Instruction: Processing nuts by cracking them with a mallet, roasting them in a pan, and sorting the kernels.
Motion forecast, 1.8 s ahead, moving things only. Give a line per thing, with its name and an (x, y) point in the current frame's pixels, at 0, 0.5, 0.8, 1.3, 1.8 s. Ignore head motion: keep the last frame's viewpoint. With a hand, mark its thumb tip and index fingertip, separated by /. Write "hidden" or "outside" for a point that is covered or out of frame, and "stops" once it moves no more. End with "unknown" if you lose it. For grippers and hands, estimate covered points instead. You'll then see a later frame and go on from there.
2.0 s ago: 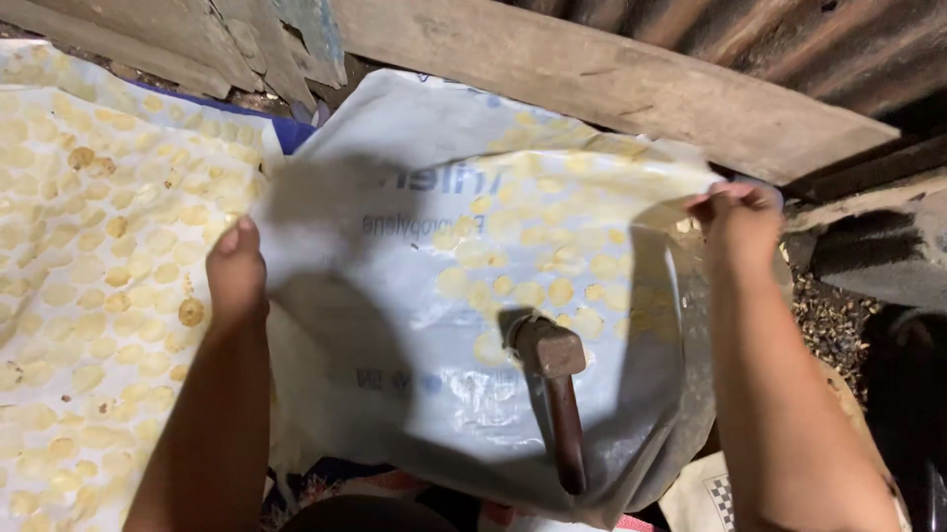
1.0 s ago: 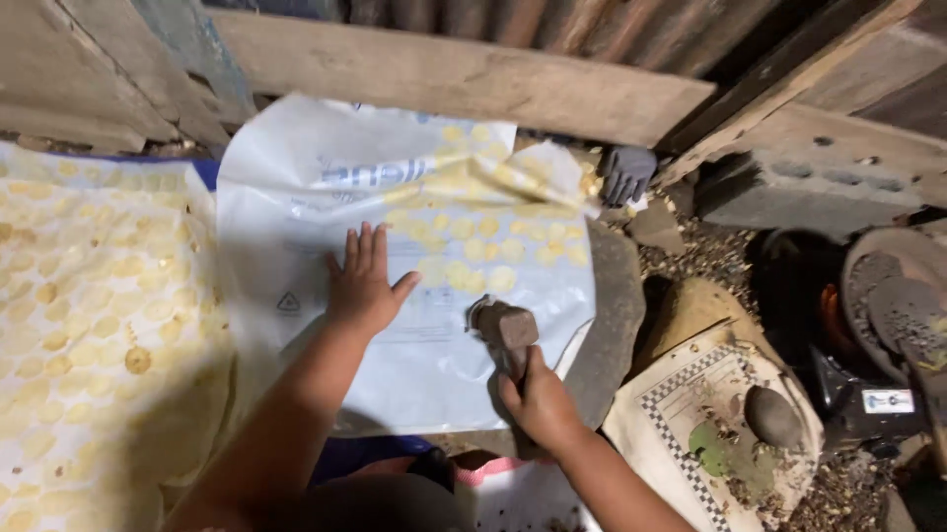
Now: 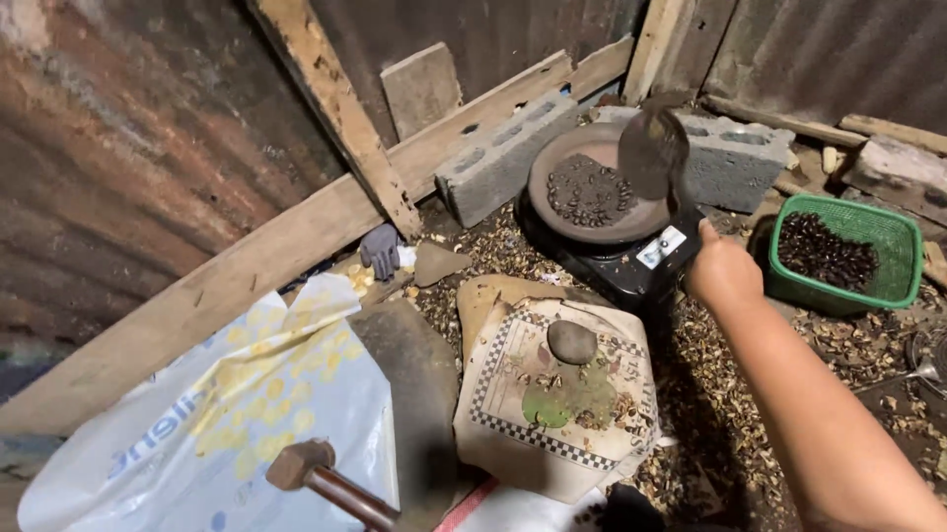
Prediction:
perforated metal spatula: (656, 155) (616, 166) (589, 154) (592, 196) (591, 187)
batch of dark roasted nuts: (587, 192) (575, 185) (563, 196) (568, 188) (577, 184)
left hand: (418, 517)/(410, 483) (373, 530)/(387, 505) (371, 528)/(388, 501) (375, 528)/(392, 505) outside/(380, 514)
right hand: (696, 259)/(703, 227) (653, 263)/(650, 249) (663, 261)/(662, 230) (654, 267)/(642, 263) (649, 266)/(639, 255)

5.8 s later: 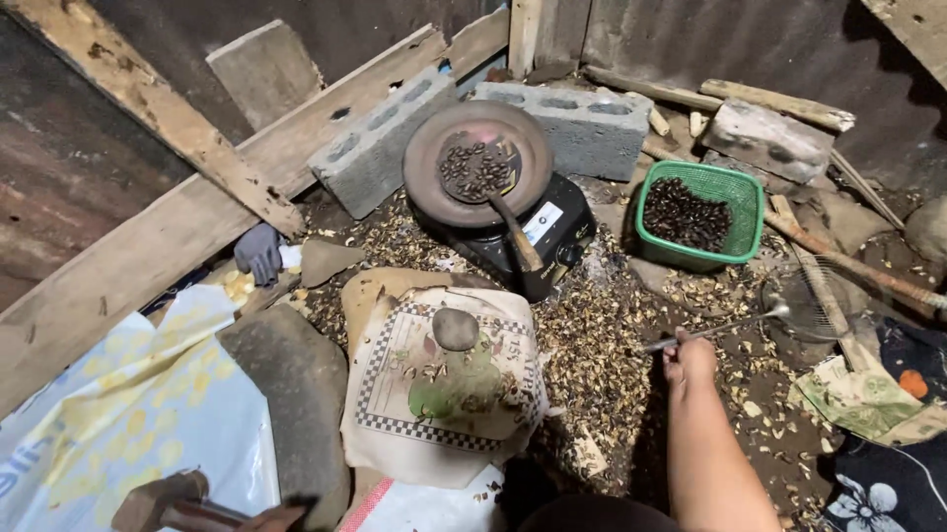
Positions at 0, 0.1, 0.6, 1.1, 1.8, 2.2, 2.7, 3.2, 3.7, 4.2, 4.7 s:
perforated metal spatula: (482, 171) (482, 171) (482, 171) (481, 174) (478, 144) (543, 115) (516, 162) (520, 124) (730, 196) stops
wire strainer ladle: (811, 303) (867, 271) (570, 102) (373, 164) (467, 182) (462, 181) (441, 145) (431, 180) (458, 179) (474, 190) (473, 165)
checker-bordered cloth mat: (444, 381) (444, 381) (444, 381) (444, 381) (444, 381) (444, 381) (444, 381) (444, 381) (444, 381) (444, 381) (451, 414)
batch of dark roasted nuts: (476, 168) (476, 168) (476, 168) (475, 172) (468, 185) (463, 181) (441, 150) (427, 182) (459, 182) (473, 190) (471, 171)
left hand: (307, 523)/(323, 498) (334, 520)/(345, 480) (452, 361)/(470, 350) (355, 331)/(369, 334) (428, 293)/(442, 311) (404, 296)/(420, 306) (381, 274)/(404, 285) (399, 291)/(407, 305) (438, 326)/(421, 311) (456, 405)/(461, 378) (391, 412)/(372, 385)
right hand: (679, 339)/(676, 344) (675, 322)/(681, 320) (488, 301)/(484, 302) (529, 248)/(522, 239) (544, 274)/(545, 229) (580, 244)/(588, 213) (553, 254)/(552, 238) (565, 247)/(566, 218) (667, 273)/(661, 270) (531, 301)/(523, 287) (582, 280)/(573, 266)

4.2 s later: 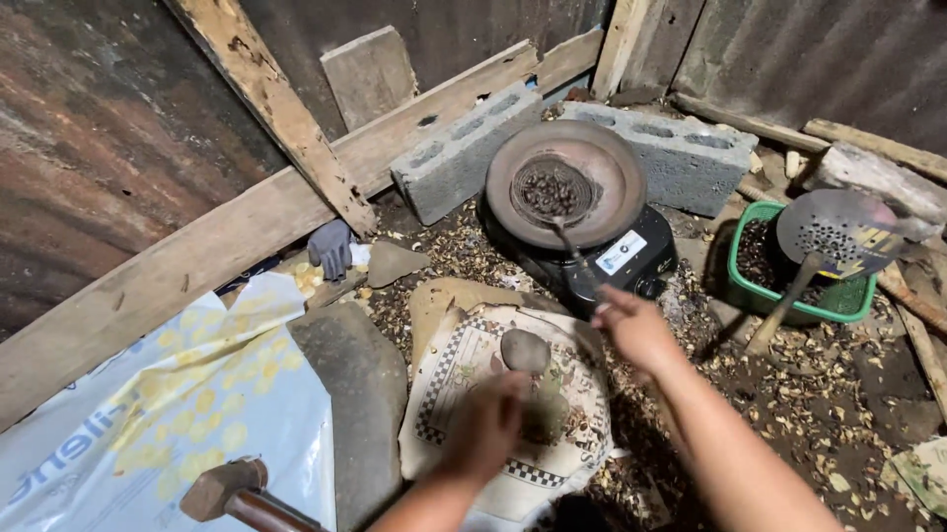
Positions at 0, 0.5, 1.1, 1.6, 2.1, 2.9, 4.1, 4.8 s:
wire strainer ladle: (549, 192) (552, 167) (548, 180) stops
round grey stone: (524, 350) (524, 350) (510, 343) (652, 271) (506, 405) (531, 410) (519, 407) (532, 370)
checker-bordered cloth mat: (507, 411) (508, 409) (507, 397) (565, 362) (513, 394) (521, 385) (475, 394) (475, 394)
batch of dark roasted nuts: (547, 192) (548, 173) (549, 184) stops
left hand: (514, 401)/(521, 375) (440, 401)/(424, 371) (425, 403)/(408, 405) (555, 348)/(551, 292) (423, 377)/(410, 363) (456, 368)/(461, 351) (501, 359)/(501, 360) (505, 391)/(497, 381)
right hand: (600, 308)/(590, 293) (654, 293)/(644, 278) (512, 376)/(499, 340) (624, 295)/(638, 228) (520, 411)/(512, 384) (574, 190)/(586, 188) (522, 435)/(504, 395) (524, 387)/(529, 354)

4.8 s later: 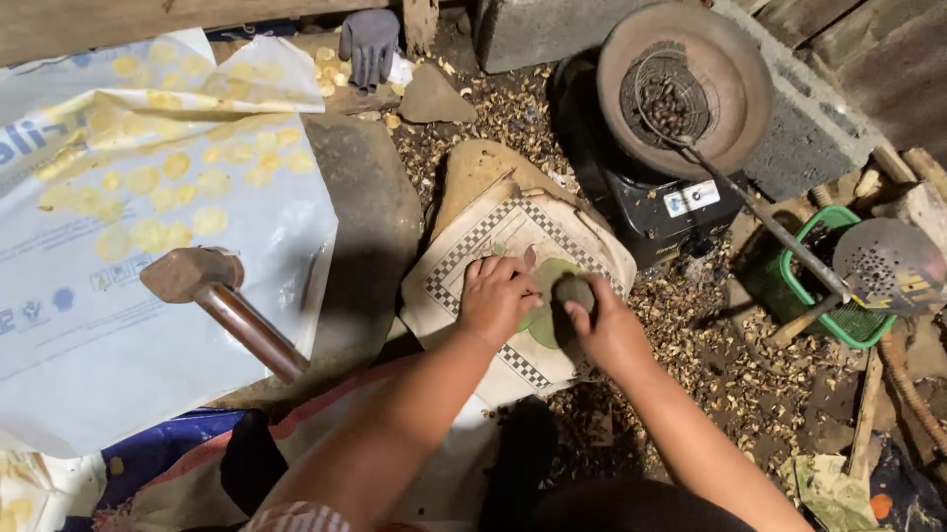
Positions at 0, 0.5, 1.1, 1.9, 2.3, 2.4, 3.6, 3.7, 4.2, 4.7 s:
round grey stone: (574, 296) (570, 292) (544, 289) (541, 274) (533, 281) (527, 273) (540, 267) (527, 274) (509, 296) (518, 285)
left hand: (534, 304)/(531, 292) (526, 296)/(527, 278) (512, 291)/(518, 275) (500, 284)/(509, 269) (510, 292)/(507, 278) (506, 292)/(504, 274) (505, 307)/(491, 261) (505, 309)/(490, 258) (505, 323)/(489, 261) (507, 322)/(492, 264)
right hand: (567, 310)/(584, 280) (564, 304)/(576, 278) (544, 306)/(550, 271) (539, 295)/(544, 262) (535, 303)/(540, 267) (529, 296)/(536, 263) (540, 287)/(547, 251) (530, 297)/(534, 260) (517, 316)/(515, 278) (520, 304)/(526, 273)

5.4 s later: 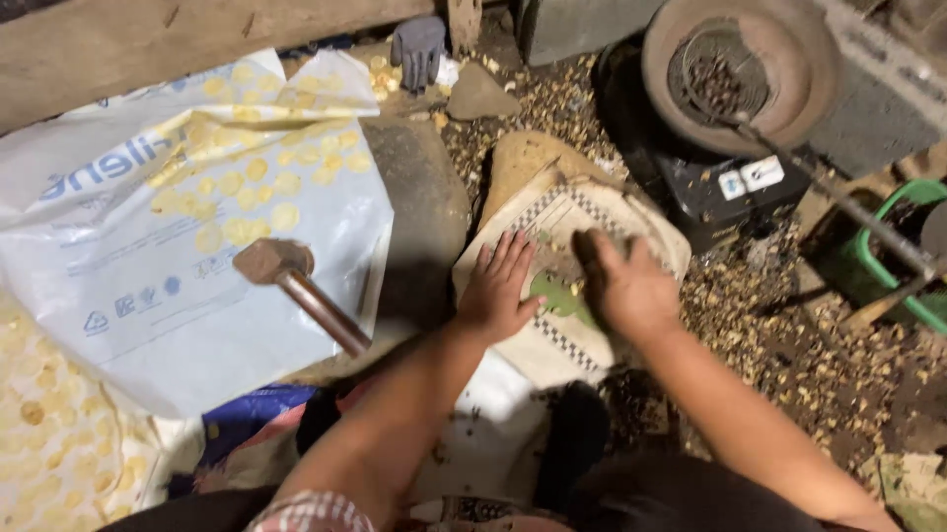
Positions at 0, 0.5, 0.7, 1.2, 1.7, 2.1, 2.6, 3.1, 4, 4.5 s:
round grey stone: (589, 251) (612, 253) stops
left hand: (540, 303)/(532, 247) (479, 377)/(497, 362) (468, 417)/(484, 405) (465, 471)/(470, 464) outside (444, 399)/(445, 393) (453, 415)/(451, 409) (489, 377)/(491, 377) (592, 293)/(595, 285) (481, 269)/(497, 270)
right hand: (586, 275)/(590, 236) (651, 337)/(658, 302) (666, 343)/(666, 318) (663, 366)/(658, 353) (649, 401)/(641, 389) (650, 395)/(646, 386) (637, 367)/(634, 358) (576, 294)/(578, 292) (655, 261)/(650, 257) (682, 276)/(670, 260)

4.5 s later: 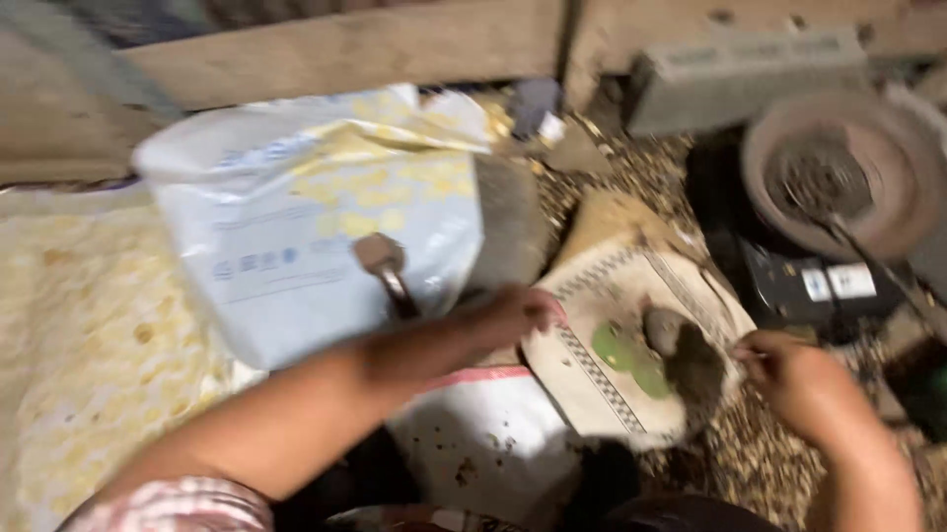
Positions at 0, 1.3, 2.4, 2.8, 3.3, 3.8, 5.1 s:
mallet with brown handle: (386, 272) (392, 239) (376, 224) (371, 259) (359, 240) (375, 268) (378, 254)
left hand: (544, 323)/(557, 327) (343, 260)/(338, 255) (328, 273)/(322, 263) (299, 271)/(288, 261) (296, 270)/(289, 263) (284, 265)/(279, 255) (209, 255)/(197, 232)
right hand: (744, 378)/(733, 358) (365, 254)/(376, 266) (333, 251)/(364, 250) (345, 278)/(375, 267) (332, 260)/(364, 252) (344, 282)/(374, 269) (636, 290)/(642, 291)

